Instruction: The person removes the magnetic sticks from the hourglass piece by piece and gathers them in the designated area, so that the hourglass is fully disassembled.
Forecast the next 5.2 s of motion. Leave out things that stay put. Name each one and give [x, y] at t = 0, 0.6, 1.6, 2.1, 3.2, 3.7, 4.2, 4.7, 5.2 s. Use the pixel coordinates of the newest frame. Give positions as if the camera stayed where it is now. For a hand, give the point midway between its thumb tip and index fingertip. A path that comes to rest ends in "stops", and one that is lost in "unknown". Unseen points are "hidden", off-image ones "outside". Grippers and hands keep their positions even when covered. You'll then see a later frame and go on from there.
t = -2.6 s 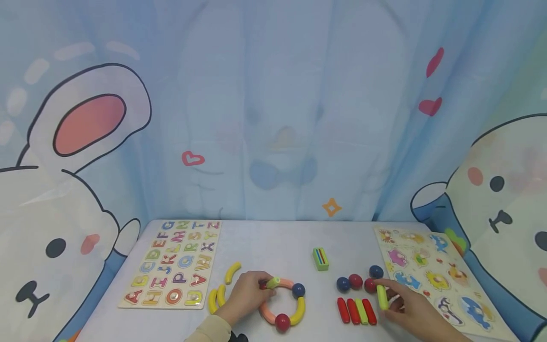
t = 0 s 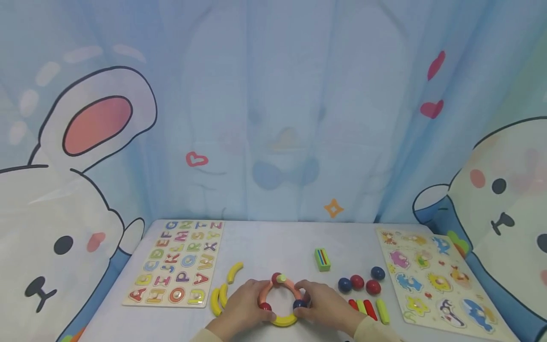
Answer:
light green straight magnetic stick: [281, 278] [284, 276] [294, 263] [377, 293] [390, 310] stops
red magnetic ball: [265, 309] [260, 299] [260, 299] [260, 298] [259, 299] [265, 299] [265, 303] [268, 306] [273, 312]
blue magnetic ball: [299, 307] [293, 312] [293, 312] [293, 311] [293, 311] [299, 308] [300, 308] [301, 297] [298, 288]
orange curved magnetic stick: [264, 292] [266, 284] [267, 284] [266, 284] [267, 284] [270, 283] [272, 282] [267, 284] [264, 301]
orange curved magnetic stick: [293, 289] hidden [294, 292] [294, 291] [295, 291] [298, 288] [295, 285] [291, 279] [282, 276]
yellow curved magnetic stick: [284, 321] [276, 319] [276, 318] [276, 319] [276, 319] [283, 316] [282, 317] [287, 312] [292, 309]
left hand: [288, 295] [285, 292] [286, 293] [286, 294] [286, 294] [290, 293] [290, 302] [284, 306] [283, 304]
right hand: [308, 297] [293, 277] [306, 261] [382, 290] [398, 310] [339, 301] [310, 308] [312, 297] [309, 288]

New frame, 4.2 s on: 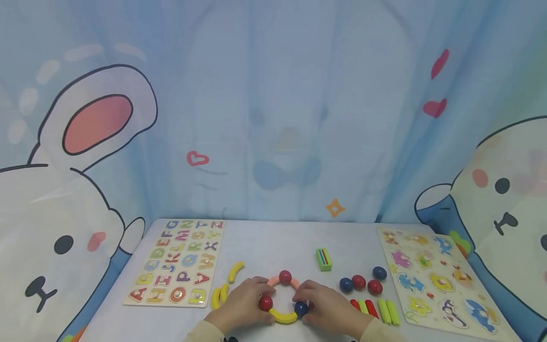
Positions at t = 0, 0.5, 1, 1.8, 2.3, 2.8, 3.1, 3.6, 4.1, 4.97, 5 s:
red magnetic ball: [266, 303] [269, 306] [274, 312] [276, 312] [279, 311] [280, 306] [290, 286] [340, 255] [346, 258] [346, 267] [346, 267]
red magnetic ball: [285, 277] [277, 274] [268, 278] stops
blue magnetic ball: [301, 308] [302, 297] [299, 288] stops
orange curved magnetic stick: [273, 282] [268, 284] [265, 301] stops
orange curved magnetic stick: [296, 285] [292, 279] [283, 276] stops
yellow curved magnetic stick: [283, 317] [288, 312] [294, 309] [288, 313] [292, 312] [291, 309] stops
right hand: [312, 308] [314, 297] [310, 288] [290, 310] [292, 310] [292, 306] [300, 281] [347, 252] [356, 256] [356, 264] [356, 264]

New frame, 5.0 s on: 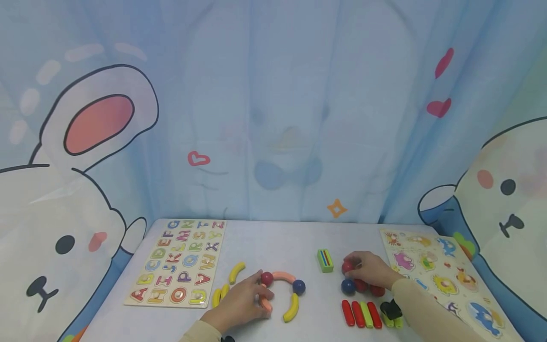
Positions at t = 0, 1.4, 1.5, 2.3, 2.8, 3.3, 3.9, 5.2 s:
red magnetic ball: [267, 278] [267, 278] [267, 278] [267, 278] [267, 278] [267, 278] [267, 279] [274, 307]
blue magnetic ball: [298, 287] [299, 286] [299, 286] [299, 287] [299, 286] [299, 285] [299, 282] [277, 273]
orange curved magnetic stick: [267, 304] [263, 300] [263, 300] [244, 294] [245, 293] [244, 293] hidden hidden
orange curved magnetic stick: [284, 276] [284, 276] [284, 276] [284, 276] [284, 276] [284, 276] [283, 275] [270, 289]
yellow curved magnetic stick: [292, 308] [292, 309] [292, 309] [293, 310] [293, 310] [300, 311] [302, 304] [292, 273]
left hand: [288, 303] [289, 298] [288, 297] [268, 291] [270, 290] [268, 290] [272, 287] [287, 298]
right hand: [358, 265] [305, 286] [305, 286] [305, 286] [304, 286] [311, 286] [315, 282] [298, 290]

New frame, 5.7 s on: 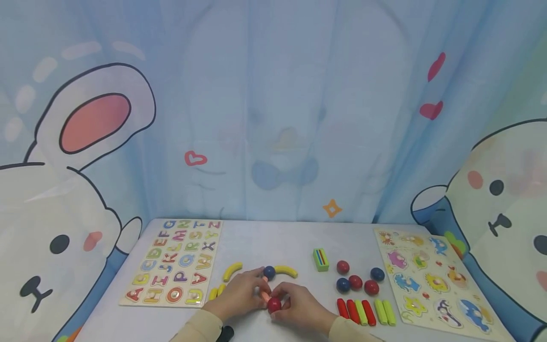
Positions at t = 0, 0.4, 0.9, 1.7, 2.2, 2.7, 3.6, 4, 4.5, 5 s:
red magnetic ball: [274, 305] [275, 306] [285, 300] [360, 260] [362, 259] [359, 266] [364, 269] stops
blue magnetic ball: [269, 273] [270, 274] [270, 275] [270, 274] [270, 274] [270, 274] [270, 274] [270, 278] [273, 281] [274, 284]
orange curved magnetic stick: [265, 291] [264, 293] [264, 294] [264, 294] [264, 294] [263, 294] [263, 294] [263, 297] [262, 301] [263, 304]
yellow curved magnetic stick: [286, 271] [288, 272] [288, 273] [288, 273] [288, 273] [288, 273] [288, 273] [288, 277] [288, 280] [288, 283]
right hand: [287, 302] [286, 303] [292, 299] [364, 258] [368, 257] [367, 264] [370, 259] [323, 260] [294, 279] [291, 280]

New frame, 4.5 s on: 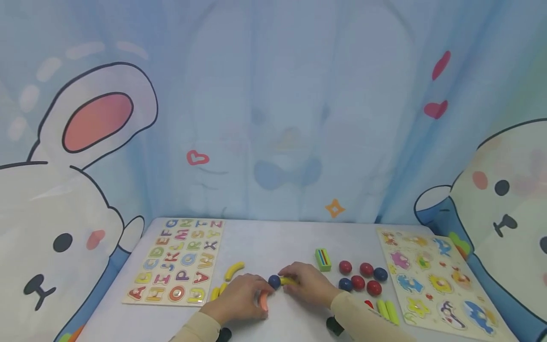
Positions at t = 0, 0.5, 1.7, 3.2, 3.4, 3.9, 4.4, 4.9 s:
blue magnetic ball: [274, 281] [276, 283] [277, 286] [280, 303] [281, 302] [281, 302] [281, 301] [300, 272]
yellow curved magnetic stick: [290, 280] [290, 283] [293, 285] [270, 290] [269, 291] [263, 289] [248, 289] [249, 289]
left hand: [287, 300] [289, 302] [292, 286] [290, 295] [290, 295] [284, 294] [272, 290] [271, 291]
right hand: [296, 279] [293, 280] [307, 282] [294, 299] [292, 301] [292, 301] [292, 300] [310, 272]

